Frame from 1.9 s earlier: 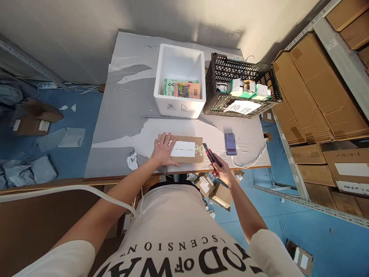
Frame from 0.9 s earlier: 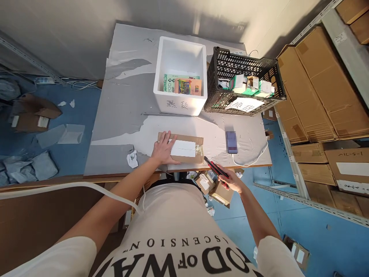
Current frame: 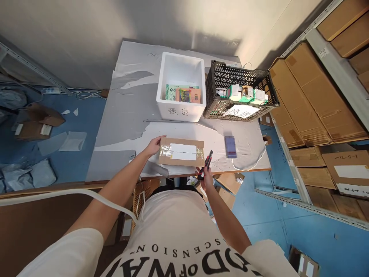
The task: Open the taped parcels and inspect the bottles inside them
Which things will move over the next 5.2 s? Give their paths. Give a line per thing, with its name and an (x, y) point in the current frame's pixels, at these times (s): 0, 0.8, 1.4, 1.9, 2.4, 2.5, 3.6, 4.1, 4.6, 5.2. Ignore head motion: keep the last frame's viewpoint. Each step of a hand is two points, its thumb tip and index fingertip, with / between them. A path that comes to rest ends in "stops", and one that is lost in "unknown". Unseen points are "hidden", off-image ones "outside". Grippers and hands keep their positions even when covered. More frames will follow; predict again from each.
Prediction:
taped cardboard parcel: (182, 152) (182, 150) (182, 150) (185, 148) (176, 146) stops
red and black utility knife: hidden hidden (204, 165) (210, 155) (199, 134) (201, 135) (205, 153) (208, 157) hidden hidden
left hand: (165, 143)/(165, 136) (170, 173)/(170, 168) (169, 133)/(168, 129) (167, 137)/(165, 136) (158, 157)/(156, 156) (157, 156)/(154, 154) (177, 161)/(173, 139) (177, 159)/(173, 139) (178, 161)/(174, 141) (170, 161)/(176, 156)

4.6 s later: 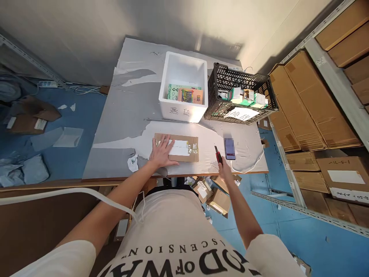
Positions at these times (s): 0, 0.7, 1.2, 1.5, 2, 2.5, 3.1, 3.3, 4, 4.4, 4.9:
left hand: (178, 162)/(175, 141) (171, 161)/(177, 156) (171, 162)/(176, 156) (170, 162)/(174, 154) (157, 159)/(163, 140) (171, 155)/(172, 156) (170, 164)/(158, 138) (169, 161)/(158, 137) (175, 146)/(172, 144) (173, 147)/(173, 142) (176, 145)/(178, 141)

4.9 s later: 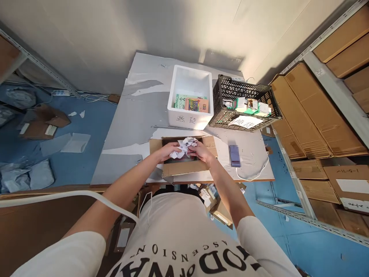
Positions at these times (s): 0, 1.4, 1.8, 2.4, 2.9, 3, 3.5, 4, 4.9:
taped cardboard parcel: (183, 155) (183, 155) (184, 155) (184, 152) (185, 151) (184, 150) (188, 134) (189, 138) (189, 138)
crumpled white packing paper: (183, 148) (140, 150) stops
green and white bottle carton: (182, 157) (182, 157) (179, 156) (180, 153) (181, 151) (180, 149) (203, 162) (193, 166) (194, 164)
left hand: (183, 151)/(184, 148) (145, 158)/(140, 149) (186, 174)/(184, 164) (182, 169)/(183, 164) (178, 169)/(182, 164) (177, 165)/(182, 162) (179, 146)/(185, 144) (188, 165)/(188, 161) (187, 163)/(190, 165)
right hand: (187, 147)/(187, 144) (185, 157)/(181, 152) (196, 159)/(190, 148) unknown

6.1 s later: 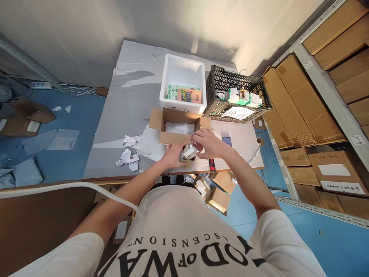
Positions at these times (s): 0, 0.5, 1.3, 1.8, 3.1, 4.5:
green and white bottle carton: (185, 155) (190, 162) hidden hidden hidden hidden
cream bottle with loop strap: (191, 151) (209, 133) (203, 142) (202, 144) (205, 136) (202, 142)
left hand: (187, 165)/(186, 145) (189, 159)/(190, 140) (199, 166)/(189, 154) (199, 166)/(192, 155) (196, 158)/(189, 150) (186, 157)/(194, 156)
right hand: (198, 152)/(194, 146) (226, 114)/(226, 105) (219, 122)/(217, 119) (211, 130)/(213, 120) (224, 125)/(224, 109) (214, 127)/(213, 118)

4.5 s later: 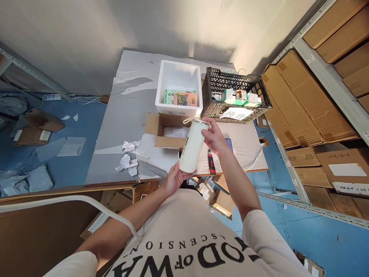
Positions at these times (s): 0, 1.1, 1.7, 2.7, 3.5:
cream bottle with loop strap: (194, 146) (192, 146) (197, 143) (184, 156) hidden
left hand: (179, 162)/(188, 160) (182, 166)/(185, 157) (183, 163)/(178, 151) (179, 162)/(180, 158) (179, 162)/(178, 158)
right hand: (204, 131)/(204, 122) (200, 136)/(203, 125) (211, 143)/(222, 136) (188, 169)/(183, 159) (188, 167)/(186, 158)

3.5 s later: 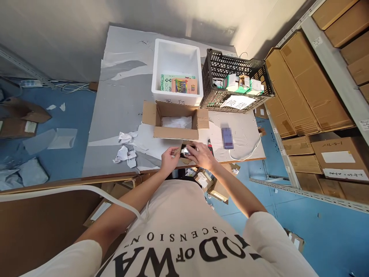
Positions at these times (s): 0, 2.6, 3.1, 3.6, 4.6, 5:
taped cardboard parcel: (176, 121) (176, 121) (176, 121) (177, 123) (180, 139) (181, 139)
green and white bottle carton: (185, 152) hidden (219, 78) stops
left hand: (179, 153)/(178, 149) (174, 147)/(175, 147) (155, 142)/(152, 140) (159, 137)/(159, 133) unknown

